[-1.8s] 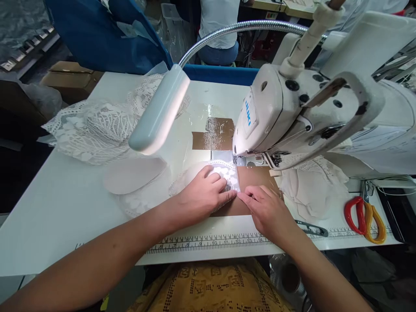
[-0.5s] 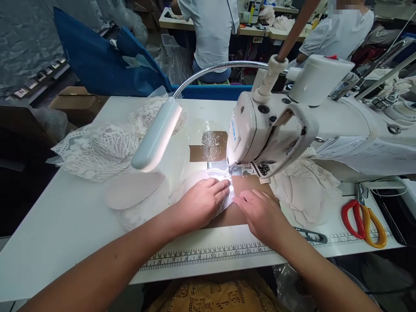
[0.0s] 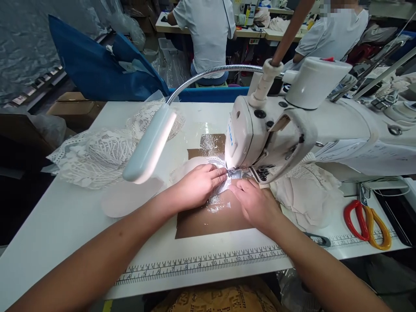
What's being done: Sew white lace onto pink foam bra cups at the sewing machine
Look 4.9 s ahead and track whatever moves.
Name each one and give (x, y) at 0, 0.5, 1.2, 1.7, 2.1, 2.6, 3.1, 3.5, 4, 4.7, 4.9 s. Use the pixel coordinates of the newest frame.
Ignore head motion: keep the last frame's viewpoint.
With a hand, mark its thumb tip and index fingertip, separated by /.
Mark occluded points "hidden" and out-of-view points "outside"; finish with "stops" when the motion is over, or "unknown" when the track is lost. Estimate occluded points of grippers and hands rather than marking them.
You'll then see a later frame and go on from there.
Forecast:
pink foam bra cup with white lace: (202, 172) (200, 167) (201, 165) (207, 201) (207, 200) (208, 193) (208, 182) (207, 178) (207, 175) (206, 171) (206, 171)
left hand: (216, 186)/(228, 179) (218, 182)/(229, 179) (215, 179)/(229, 175) (220, 192)/(220, 190) (223, 194)/(227, 190) (220, 190)/(229, 182) (221, 189)/(230, 182) (223, 186)/(229, 179) (217, 188)/(225, 180) (224, 192)/(227, 186) (225, 191)/(227, 184)
right hand: (247, 197)/(231, 189) (245, 193)/(229, 180) (243, 192)/(228, 181) (245, 189)/(232, 182) (244, 193)/(230, 187) (242, 193)/(229, 181) (244, 195)/(230, 186) (244, 193)/(229, 182) (243, 196)/(227, 190) (235, 202)/(224, 198) (237, 199)/(225, 194)

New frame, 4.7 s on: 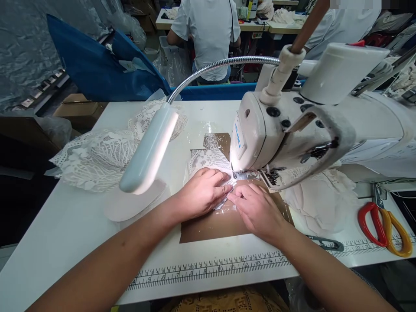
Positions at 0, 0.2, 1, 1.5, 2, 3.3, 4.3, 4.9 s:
left hand: (230, 195)/(233, 188) (231, 193)/(232, 186) (222, 207)/(222, 202) (225, 190)/(222, 195) (226, 205)/(225, 208) (232, 204)/(232, 204) (231, 196)/(236, 189) (226, 191)/(229, 180)
right hand: (241, 204)/(229, 200) (244, 201)/(230, 196) (241, 198)/(234, 192) (238, 196)/(239, 209) (236, 214)/(233, 214) (241, 212)/(235, 214) (246, 205)/(236, 204) (250, 192)/(235, 182)

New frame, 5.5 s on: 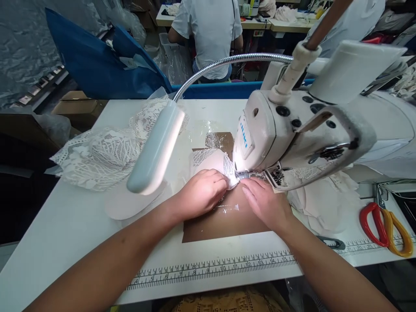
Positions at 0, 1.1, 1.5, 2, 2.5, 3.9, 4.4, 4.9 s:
left hand: (227, 189)/(227, 193) (222, 196)/(235, 190) (233, 188)/(232, 189) (231, 185)/(231, 189) (231, 186)/(231, 190) (232, 185)/(230, 192) (231, 188)/(229, 191) (230, 187)/(234, 183)
right hand: (248, 186)/(242, 180) (246, 185)/(240, 185) (242, 181)/(240, 185) (241, 181)/(236, 179) (243, 184)/(234, 180) unknown

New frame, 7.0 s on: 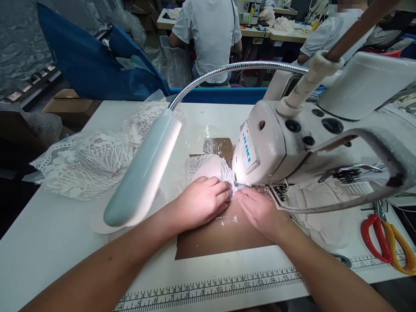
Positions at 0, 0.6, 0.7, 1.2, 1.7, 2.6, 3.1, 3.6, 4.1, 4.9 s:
pink foam bra cup with white lace: (210, 173) (210, 174) (209, 172) (209, 166) (203, 163) (189, 162) stops
pink foam bra cup with white lace: (125, 217) (125, 217) (125, 217) (125, 217) (125, 217) (165, 281) (227, 232) (228, 244) (227, 235) (215, 225)
left hand: (228, 200)/(230, 195) (230, 200)/(232, 194) (229, 198)/(231, 192) (225, 193)/(226, 180) (218, 186)/(217, 170) (152, 260)/(140, 260) (228, 211)/(236, 189) (242, 222)/(222, 213) (226, 196)/(227, 198) (232, 214)/(235, 191)
right hand: (242, 197)/(235, 192) (243, 202)/(234, 193) (242, 201)/(233, 192) (244, 203)/(230, 194) (243, 203)/(231, 195) (249, 209)/(239, 208) (254, 229)/(247, 229) (248, 225)/(248, 235) (246, 217)/(241, 211) (244, 209)/(239, 197)

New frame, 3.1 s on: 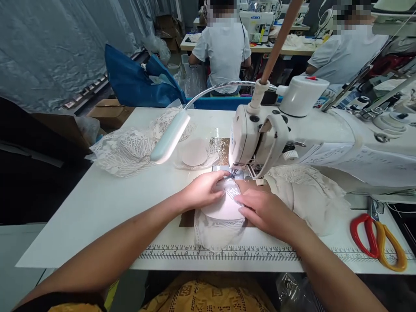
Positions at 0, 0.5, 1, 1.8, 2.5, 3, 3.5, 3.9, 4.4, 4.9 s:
pink foam bra cup with white lace: (221, 211) (220, 218) (221, 214) (213, 206) (211, 195) (210, 196) (210, 196) (210, 195) stops
left hand: (222, 192)/(231, 176) (230, 197)/(217, 191) (222, 181)/(222, 183) (226, 197)/(231, 180) (226, 199)/(230, 190) (222, 197)/(230, 188) (224, 198)/(231, 189) (226, 194)/(231, 185) (222, 191)/(233, 189) (225, 188)/(235, 184)
right hand: (242, 208)/(237, 208) (238, 205)/(237, 214) (238, 200)/(234, 197) (237, 195)/(234, 185) (244, 187)/(237, 183) (245, 191)/(236, 189) (244, 192)/(234, 186) (244, 187)/(234, 184) (246, 193)/(233, 187) (242, 189)/(234, 184)

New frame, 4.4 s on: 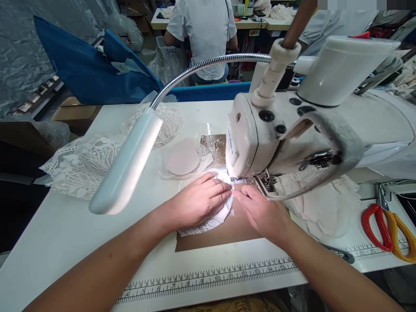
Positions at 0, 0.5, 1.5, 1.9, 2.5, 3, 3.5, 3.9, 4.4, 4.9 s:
pink foam bra cup with white lace: (208, 204) (210, 202) (210, 189) (206, 186) (208, 187) (207, 187) (209, 184) stops
left hand: (222, 202)/(235, 197) (225, 198)/(236, 191) (222, 191)/(228, 182) (219, 200)/(226, 196) (219, 198)/(215, 204) (218, 212)/(232, 197) (222, 209)/(231, 193) (219, 211)/(231, 203) (221, 211)/(233, 208) (225, 206)/(234, 196)
right hand: (250, 201)/(234, 194) (245, 195)/(235, 190) (245, 196)/(230, 187) (247, 204)/(230, 197) (250, 203)/(231, 194) (253, 208)/(233, 200) (250, 202)/(232, 193) (251, 211)/(233, 209) (251, 209)/(234, 206) (249, 212)/(237, 213)

